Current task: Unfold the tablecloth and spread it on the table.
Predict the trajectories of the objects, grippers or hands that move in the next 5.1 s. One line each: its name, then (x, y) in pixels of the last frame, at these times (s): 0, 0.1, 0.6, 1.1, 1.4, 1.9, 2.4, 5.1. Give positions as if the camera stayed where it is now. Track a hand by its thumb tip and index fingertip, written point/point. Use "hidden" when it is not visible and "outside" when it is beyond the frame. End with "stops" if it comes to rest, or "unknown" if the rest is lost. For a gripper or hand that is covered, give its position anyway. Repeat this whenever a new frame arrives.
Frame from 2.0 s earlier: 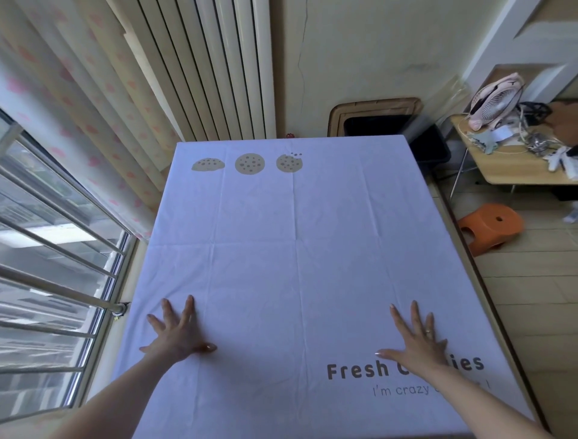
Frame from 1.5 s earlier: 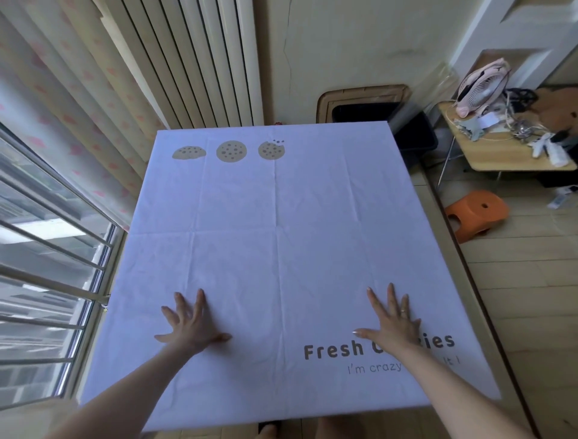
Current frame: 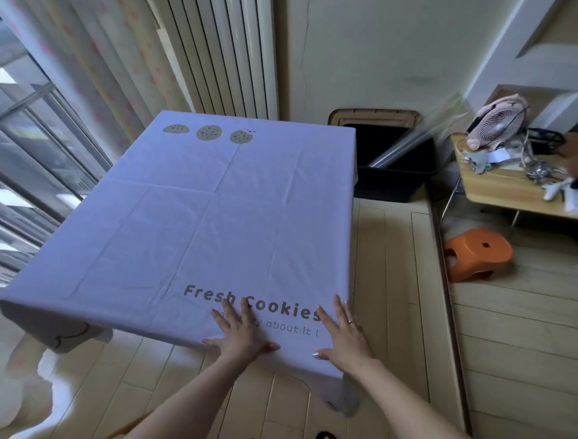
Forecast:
white cookie-print tablecloth: (215, 213) (215, 213) (215, 213) (215, 213) (215, 213) (215, 213) (215, 213) (264, 285)
left hand: (279, 343)/(241, 297) (277, 341)/(246, 298) (345, 349)/(298, 314) (333, 359)/(310, 328) (333, 363)/(313, 328) (333, 358)/(316, 325) (290, 400)/(288, 357) outside
right hand: (314, 350)/(321, 302) (314, 350)/(320, 301) (352, 354)/(334, 330) (388, 362)/(366, 337) (431, 317)/(415, 294) (400, 316)/(381, 297) (321, 376)/(310, 332) outside

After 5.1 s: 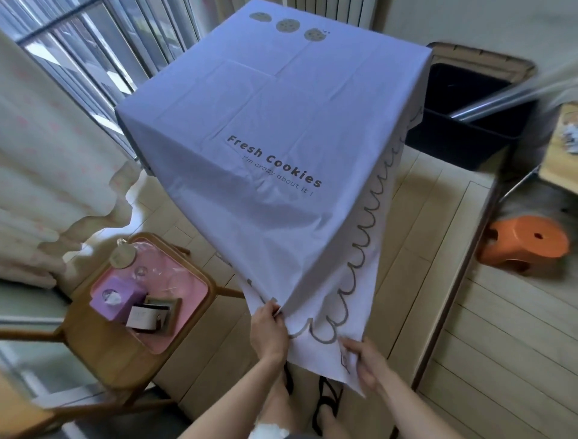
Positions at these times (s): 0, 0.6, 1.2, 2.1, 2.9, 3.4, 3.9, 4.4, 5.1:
white cookie-print tablecloth: (284, 145) (294, 152) (290, 156) (280, 139) (257, 87) (251, 80) (243, 73) (239, 73) (237, 73)
left hand: (276, 310)/(283, 310) (291, 336)/(314, 339) (268, 348)/(267, 354) (259, 321)/(257, 317) (227, 156)/(219, 142) (225, 148)/(214, 122) (225, 149)/(212, 124) (222, 152)/(210, 126) (212, 158)/(206, 136)
right hand: (329, 341)/(331, 335) (379, 377)/(373, 368) (365, 381)/(370, 384) (380, 358)/(376, 351) (287, 185)/(300, 169) (271, 178)/(297, 160) (261, 163)/(295, 157) (258, 163)/(293, 159) (270, 190)/(288, 170)

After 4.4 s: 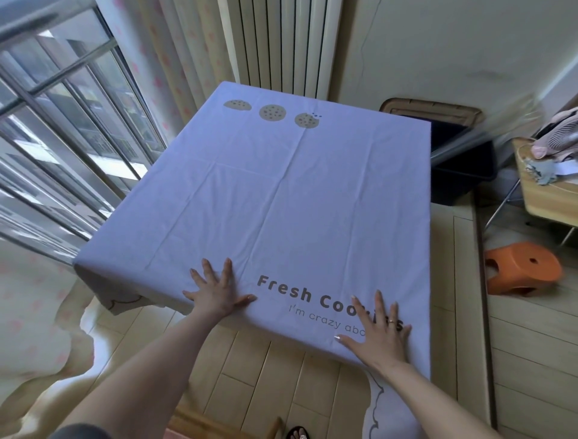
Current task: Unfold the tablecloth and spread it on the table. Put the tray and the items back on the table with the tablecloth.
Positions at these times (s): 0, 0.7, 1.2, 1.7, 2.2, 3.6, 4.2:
white cookie-print tablecloth: (277, 206) (277, 204) (299, 192) stops
left hand: (256, 295)/(226, 259) (245, 308)/(225, 275) (241, 321)/(223, 287) (268, 336)/(260, 300) outside/(180, 427) outside outside
right hand: (341, 332)/(360, 293) (345, 345)/(357, 309) (370, 335)/(388, 305) (357, 332)/(355, 300) (268, 376)/(251, 377) outside outside

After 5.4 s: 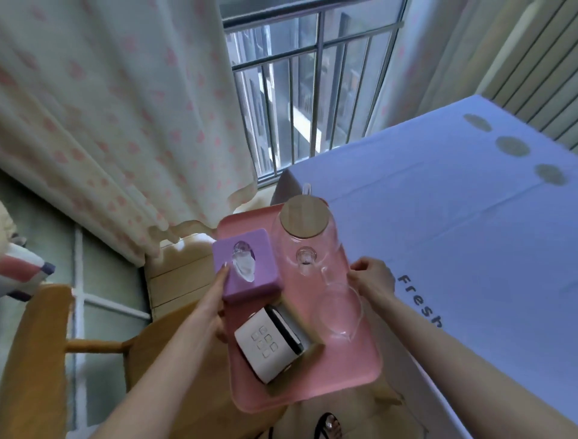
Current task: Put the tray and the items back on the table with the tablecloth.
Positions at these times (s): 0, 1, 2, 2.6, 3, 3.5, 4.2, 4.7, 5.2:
pink tray: (296, 306) (429, 232) (439, 233) (439, 229) (449, 229) (457, 221) stops
purple tissue box: (247, 265) (417, 171) (462, 177) (474, 174) (500, 187) (519, 193) (517, 198) (522, 193) (524, 194)
small white speaker clock: (269, 343) (411, 233) (411, 205) (420, 194) (435, 175) (465, 161) (478, 149) (489, 138) (489, 138)
wooden photo frame: (289, 351) (407, 262) (396, 231) (400, 225) (411, 205) (436, 198) stops
glass teapot with bamboo lid: (305, 231) (484, 166) (519, 211) (522, 213) (513, 240) (490, 243) stops
small glass pitcher: (337, 315) (475, 247) (448, 256) (444, 249) (420, 228) (423, 200) (426, 196) stops
left hand: (241, 264)/(251, 294) (409, 167)/(403, 189) (410, 171)/(395, 181) (389, 179)/(376, 190) (424, 136)/(414, 162) (467, 132)/(466, 152) (453, 170)/(467, 150) (510, 191)/(513, 182) (518, 181)/(507, 187)
right hand: (351, 277)/(347, 275) (495, 235)/(490, 232) (550, 251)/(544, 251) outside/(536, 231) (573, 253)/(531, 285) (537, 276)/(506, 296) (505, 228)/(513, 214) (523, 193)/(518, 189) (515, 206)/(530, 200)

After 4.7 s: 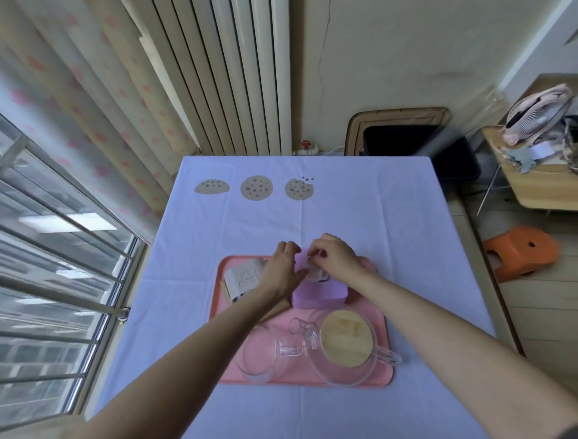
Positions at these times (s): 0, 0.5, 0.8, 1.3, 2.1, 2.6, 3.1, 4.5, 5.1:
purple tissue box: (319, 281) (319, 282) (319, 280) (320, 266) (349, 209) stops
small white speaker clock: (244, 280) (244, 280) (244, 280) (244, 280) (244, 280) (247, 280) (239, 223) (251, 207) (251, 207)
wooden photo frame: (262, 306) (262, 306) (262, 306) (262, 306) (262, 306) (262, 306) (262, 306) (263, 285) (255, 270)
left hand: (306, 270)/(297, 255) (301, 257)/(300, 267) (298, 269)/(314, 253) (298, 256)/(294, 236) (267, 261)/(252, 245) (248, 304)/(236, 268) (236, 250)/(213, 225) (206, 265)/(210, 264) (236, 283)/(245, 277)
right hand: (313, 258)/(308, 260) (321, 275)/(321, 255) (335, 261)/(337, 255) (331, 262)/(338, 274) (362, 203)/(367, 214) (271, 282)/(263, 248) (245, 239)/(242, 209) (265, 266)/(262, 264) (255, 240)/(248, 242)

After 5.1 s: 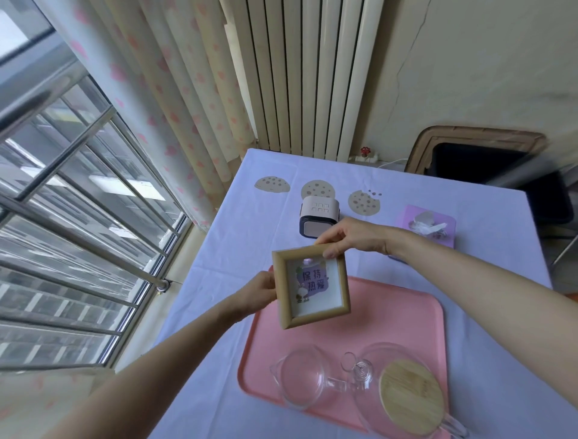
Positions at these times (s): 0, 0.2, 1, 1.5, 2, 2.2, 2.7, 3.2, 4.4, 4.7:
pink tray: (346, 349) (346, 349) (346, 349) (346, 349) (346, 349) (346, 349) (346, 349) (344, 347) (351, 358) (356, 377)
small white speaker clock: (319, 216) (319, 216) (319, 216) (317, 215) (325, 218) (331, 223) (334, 227) stops
wooden photo frame: (312, 285) (306, 281) (269, 222) (272, 216) (279, 218) stops
glass teapot with bamboo lid: (404, 394) (404, 394) (404, 394) (404, 394) (404, 394) (404, 394) (404, 394) (402, 394) (404, 397) (402, 406)
small glass pitcher: (302, 377) (302, 377) (302, 377) (302, 377) (302, 377) (302, 377) (302, 377) (302, 376) (307, 388) (311, 395)
left hand: (291, 296)/(301, 292) (276, 273)/(285, 264) (253, 203)/(259, 210) (250, 196)/(259, 207) (256, 196)/(264, 208) (264, 195)/(271, 207) (257, 194)/(263, 208) (260, 300)/(257, 292) (281, 320)/(267, 303) outside/(325, 355)
right hand: (321, 256)/(312, 255) (320, 256)/(310, 253) (273, 212)/(269, 207) (318, 227)/(321, 192) (328, 233)/(330, 195) (336, 237)/(337, 199) (340, 237)/(349, 196) (430, 314)/(430, 298) (447, 366)/(452, 365) outside/(393, 361)

